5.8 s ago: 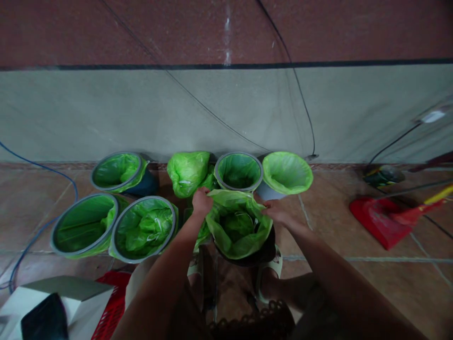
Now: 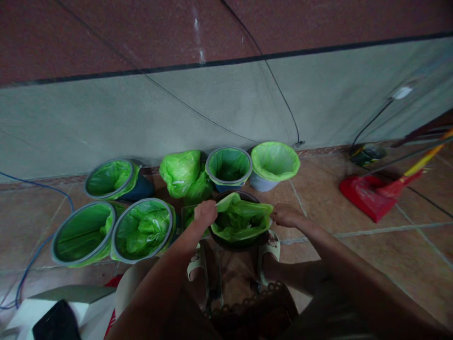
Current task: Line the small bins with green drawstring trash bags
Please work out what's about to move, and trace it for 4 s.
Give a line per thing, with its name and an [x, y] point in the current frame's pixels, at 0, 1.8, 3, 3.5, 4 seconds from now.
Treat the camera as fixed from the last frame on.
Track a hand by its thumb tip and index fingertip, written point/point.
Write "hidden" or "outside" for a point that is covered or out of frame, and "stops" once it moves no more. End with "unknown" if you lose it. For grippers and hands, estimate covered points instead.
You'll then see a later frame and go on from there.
filled green drawstring trash bag: [241, 219] [241, 214] [244, 209] [245, 217] [245, 218]
left hand: [215, 208]/[214, 210] [240, 244]/[240, 230] [225, 220]/[223, 224] [225, 225]/[221, 230] [223, 222]/[223, 216]

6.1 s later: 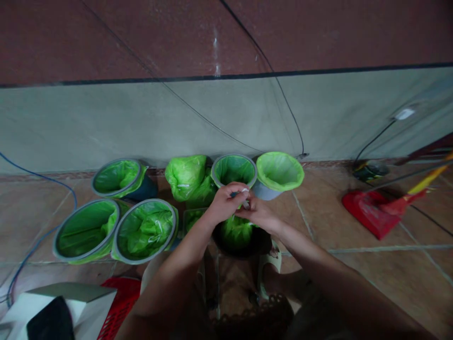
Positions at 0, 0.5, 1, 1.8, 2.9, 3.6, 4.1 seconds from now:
left hand: [251, 193]/[251, 197] [255, 208]/[254, 216] [254, 223]/[257, 230] [247, 205]/[247, 212] [251, 212]/[251, 212] [243, 206]/[245, 208] [235, 209]/[235, 212]
right hand: [233, 211]/[238, 207] [261, 182]/[262, 190] [250, 183]/[246, 181] [248, 205]/[249, 210] [247, 215]/[245, 213] [253, 199]/[254, 204] [258, 200]/[264, 208]

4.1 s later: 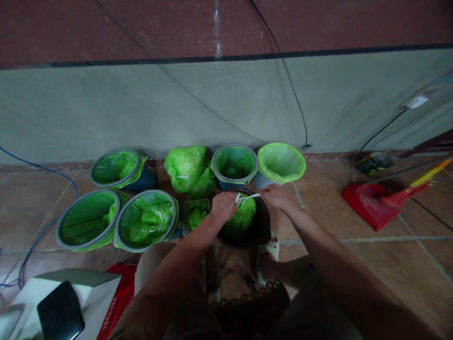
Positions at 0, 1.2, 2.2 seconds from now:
left hand: [235, 200]/[235, 203] [252, 195]/[249, 199] [239, 195]/[237, 193]
right hand: [258, 191]/[265, 200] [249, 181]/[241, 191] [247, 217]/[249, 214]

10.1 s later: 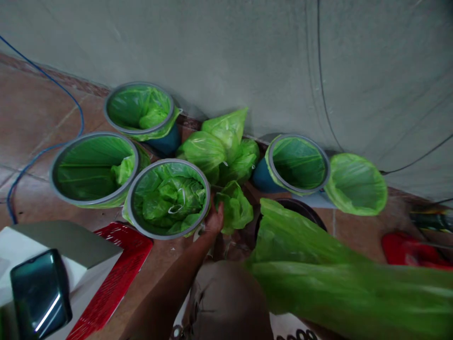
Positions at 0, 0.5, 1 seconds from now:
left hand: [225, 205]/[217, 193] [221, 213]/[224, 209] [222, 210]/[221, 205]

